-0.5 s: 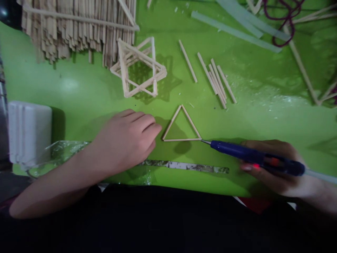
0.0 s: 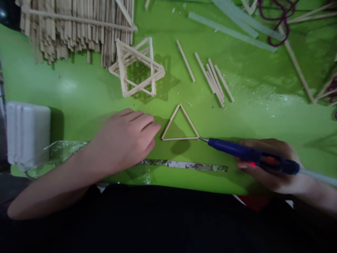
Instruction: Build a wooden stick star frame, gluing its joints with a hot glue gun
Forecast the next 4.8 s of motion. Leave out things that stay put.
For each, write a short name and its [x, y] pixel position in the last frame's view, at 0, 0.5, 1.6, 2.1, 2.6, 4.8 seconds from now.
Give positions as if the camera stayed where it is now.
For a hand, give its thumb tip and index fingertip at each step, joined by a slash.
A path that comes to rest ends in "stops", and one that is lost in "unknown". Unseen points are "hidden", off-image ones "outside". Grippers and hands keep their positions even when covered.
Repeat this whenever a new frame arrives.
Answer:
left hand: [154, 131]/[157, 131] [154, 131]/[158, 132] [154, 131]/[157, 133] [153, 132]/[157, 132] [152, 134]/[157, 132] [149, 136]/[159, 129]

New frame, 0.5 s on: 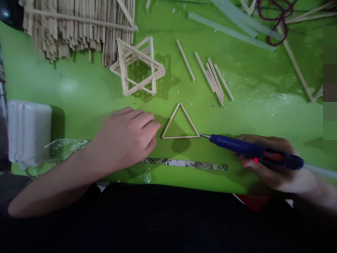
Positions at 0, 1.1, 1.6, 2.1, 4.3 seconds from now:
left hand: [155, 129]/[158, 131] [154, 129]/[158, 131] [153, 130]/[157, 131] [152, 132]/[157, 131] [149, 135]/[159, 128]

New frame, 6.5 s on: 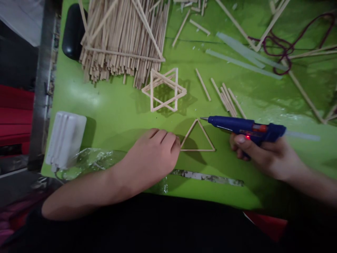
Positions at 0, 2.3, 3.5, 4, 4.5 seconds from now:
blue hot glue gun: [247, 129] hidden [220, 172] [220, 171] [217, 168]
left hand: [168, 147]/[176, 141] [159, 139]/[166, 138] stops

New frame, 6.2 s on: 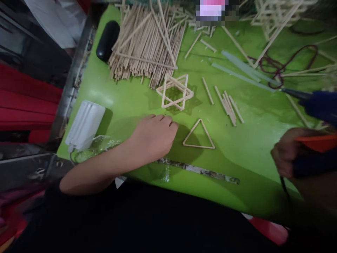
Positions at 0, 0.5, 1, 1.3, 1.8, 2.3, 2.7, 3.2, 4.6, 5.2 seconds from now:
wooden stick star frame: [175, 92] [175, 92] [177, 91] [186, 97] [204, 141] [210, 143] [213, 148] [216, 150] stops
left hand: [168, 132]/[172, 132] [183, 116]/[177, 62] [183, 106]/[174, 54] [188, 116]/[189, 61] [202, 156]/[209, 99] [201, 152]/[207, 120] [198, 169]/[213, 123] [196, 175]/[215, 116] [203, 166]/[204, 141] [205, 158]/[199, 136]

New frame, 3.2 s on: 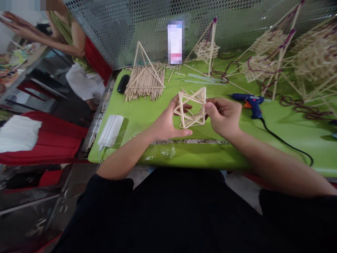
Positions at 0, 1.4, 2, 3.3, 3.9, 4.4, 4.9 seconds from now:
wooden stick star frame: [192, 108] [192, 110] [192, 108] [193, 107] [195, 109] [191, 102] [186, 95]
left hand: [191, 135]/[185, 91] [189, 118]/[188, 112] [188, 115]/[185, 110] [190, 117]/[185, 109] [191, 119]/[185, 110] [184, 109]/[179, 107] [178, 103]/[173, 101]
right hand: [205, 103]/[202, 109] [204, 104]/[201, 107] [197, 115]/[198, 111] [211, 104]/[207, 101] [217, 94]/[217, 100] unknown

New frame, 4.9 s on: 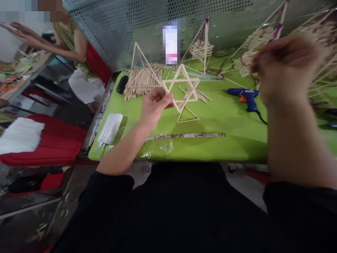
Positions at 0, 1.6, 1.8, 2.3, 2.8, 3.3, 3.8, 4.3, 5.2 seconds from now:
wooden stick star frame: [181, 88] [186, 93] [187, 93] [187, 94] [188, 94] [187, 92] [187, 92] [192, 96] [193, 106]
left hand: [173, 95]/[169, 95] [179, 100]/[173, 99] [179, 100]/[173, 99] [180, 101]/[174, 100] [180, 101]/[175, 100] [176, 98]/[175, 99] [177, 99]/[176, 99] [180, 104]/[177, 102] [187, 111]/[182, 108]

